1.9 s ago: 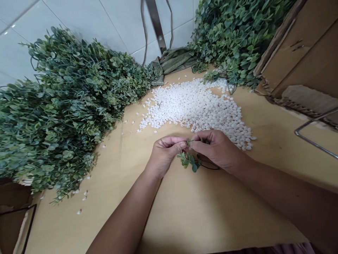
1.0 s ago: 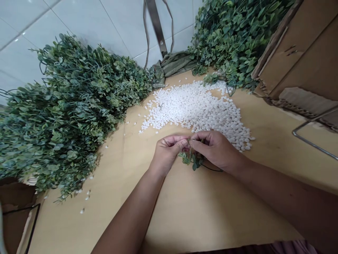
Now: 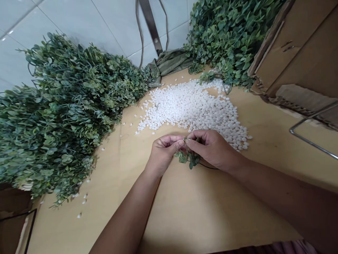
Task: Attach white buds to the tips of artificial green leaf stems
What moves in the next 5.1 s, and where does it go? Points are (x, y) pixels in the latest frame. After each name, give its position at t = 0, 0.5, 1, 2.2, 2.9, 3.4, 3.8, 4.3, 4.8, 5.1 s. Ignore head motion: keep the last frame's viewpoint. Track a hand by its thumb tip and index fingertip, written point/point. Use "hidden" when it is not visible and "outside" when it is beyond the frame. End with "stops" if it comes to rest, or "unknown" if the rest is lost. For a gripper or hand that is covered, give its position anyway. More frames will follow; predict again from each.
green artificial leaf sprig: (189, 156) (188, 148) (184, 155) (186, 157) (187, 154) (190, 153) stops
small white bud: hidden hidden (171, 155) (175, 163) (176, 156) (177, 154) stops
small white bud: hidden hidden hidden (154, 134) (173, 140) (179, 142) stops
left hand: (189, 142)/(186, 140) (187, 149)/(187, 146) (183, 147)/(181, 147) (154, 134)/(153, 130) (178, 143)/(172, 139) (183, 146)/(182, 140) (184, 146)/(181, 142) stops
right hand: (185, 143)/(187, 150) (188, 138)/(187, 139) (183, 148)/(183, 147) (185, 148)/(187, 154) stops

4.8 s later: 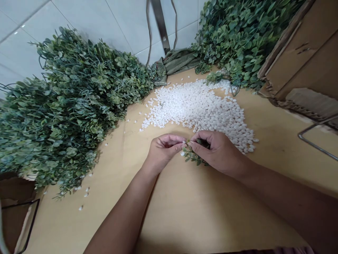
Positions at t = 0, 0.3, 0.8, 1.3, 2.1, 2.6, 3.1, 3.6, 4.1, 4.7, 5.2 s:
small white bud: (184, 142) (184, 142) hidden hidden hidden (189, 134) (191, 137) (193, 137) (192, 139) (193, 137) (196, 137)
small white bud: hidden hidden hidden hidden hidden hidden hidden hidden hidden (163, 130) (183, 139)
left hand: (191, 146)/(185, 142) (191, 146)/(185, 142) (194, 149)/(186, 146) (193, 147)/(187, 144) (192, 142)/(188, 142) (186, 137)/(183, 134) (189, 145)/(184, 142) (167, 133)/(167, 131) (152, 128)/(156, 126) (167, 131)/(164, 127) (187, 141)/(184, 138)
right hand: (190, 145)/(192, 150) (190, 144)/(193, 151) (191, 146)/(193, 151) (192, 145)/(193, 151) (190, 141)/(192, 148) (191, 137)/(192, 143) (191, 148)/(191, 145) (188, 147)/(195, 153) (187, 146)/(199, 155) (188, 145)/(198, 153) (190, 144)/(200, 155)

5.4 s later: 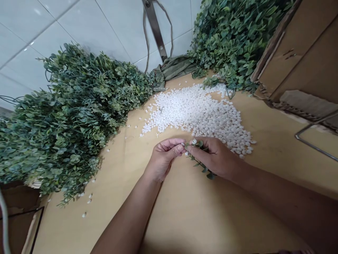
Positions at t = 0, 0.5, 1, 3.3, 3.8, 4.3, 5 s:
green artificial leaf sprig: hidden hidden hidden hidden hidden (113, 101) (190, 155)
left hand: (187, 147)/(184, 142) (187, 147)/(184, 143) (190, 149)/(186, 146) (179, 137)/(182, 137) (118, 103)/(121, 96) (125, 114)/(126, 121) (212, 171)/(196, 164)

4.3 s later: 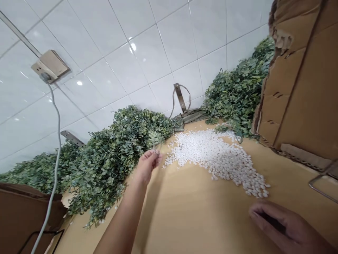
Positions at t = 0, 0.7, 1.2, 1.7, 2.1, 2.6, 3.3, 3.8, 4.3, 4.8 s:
green artificial leaf sprig: (155, 140) (209, 187) (225, 191) (219, 194) (222, 196) (219, 197) (225, 205) (228, 209) (231, 213) (220, 207)
left hand: (161, 150)/(159, 154) (229, 204)/(215, 197) (201, 185)/(205, 181) (199, 166)/(202, 166) (200, 171)/(198, 169) (206, 176)/(202, 177) (205, 180)/(204, 177) unknown
right hand: (249, 214)/(253, 224) (210, 181)/(212, 184) (218, 177)/(217, 177) (215, 177)/(216, 186) (213, 181)/(217, 187) (208, 182)/(216, 189) (209, 185)/(212, 189) unknown

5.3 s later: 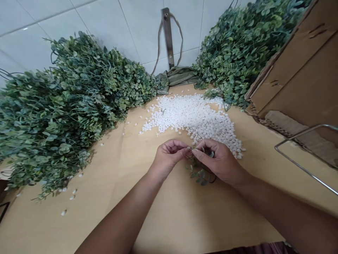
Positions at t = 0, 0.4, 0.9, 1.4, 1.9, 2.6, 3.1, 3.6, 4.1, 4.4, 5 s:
green artificial leaf sprig: (200, 169) (199, 168) (198, 167) (198, 167) (199, 167) (199, 167) (196, 161) (203, 170) (195, 170) (198, 166) (197, 164)
small white bud: hidden hidden (188, 148) (189, 148) hidden hidden (192, 145) (208, 180) (182, 178) (184, 171) hidden
left hand: (193, 150)/(187, 149) (193, 151)/(191, 146) (193, 150)/(190, 148) (195, 151)/(191, 148) (196, 151)/(190, 149) (197, 151)/(190, 150) (185, 143)/(183, 138) (184, 150)/(187, 152) (187, 147)/(189, 146) (179, 133)/(183, 133) (193, 154)/(187, 150)
right hand: (193, 151)/(197, 156) (194, 151)/(196, 156) (194, 151)/(197, 157) (193, 151)/(195, 157) (193, 151)/(198, 156) (192, 151)/(195, 156) (193, 146)/(195, 150) (212, 137)/(211, 161) (191, 155)/(189, 157) (193, 151)/(193, 155) (191, 153)/(193, 157)

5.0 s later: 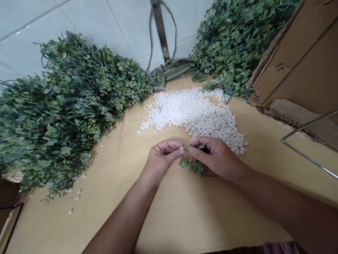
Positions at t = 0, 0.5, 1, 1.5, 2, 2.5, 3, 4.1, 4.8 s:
green artificial leaf sprig: (194, 163) (194, 161) (193, 162) (194, 161) (195, 162) (195, 163) (195, 163) (194, 154) (199, 153)
small white bud: (182, 148) (185, 149) (185, 148) (185, 148) (184, 147) hidden hidden (190, 139) (196, 135)
left hand: (189, 152)/(183, 148) (192, 153)/(187, 149) (192, 152)/(188, 147) (190, 151)/(188, 147) (189, 151)/(186, 149) (189, 150)/(187, 146) (190, 148)/(187, 146) (185, 143)/(183, 139) (190, 150)/(186, 153)
right hand: (187, 151)/(190, 155) (190, 150)/(193, 153) (191, 150)/(194, 154) (192, 149)/(194, 152) (193, 148)/(193, 153) (193, 148)/(193, 153) (194, 148)/(194, 152) (192, 140)/(194, 143) (194, 135)/(198, 138)

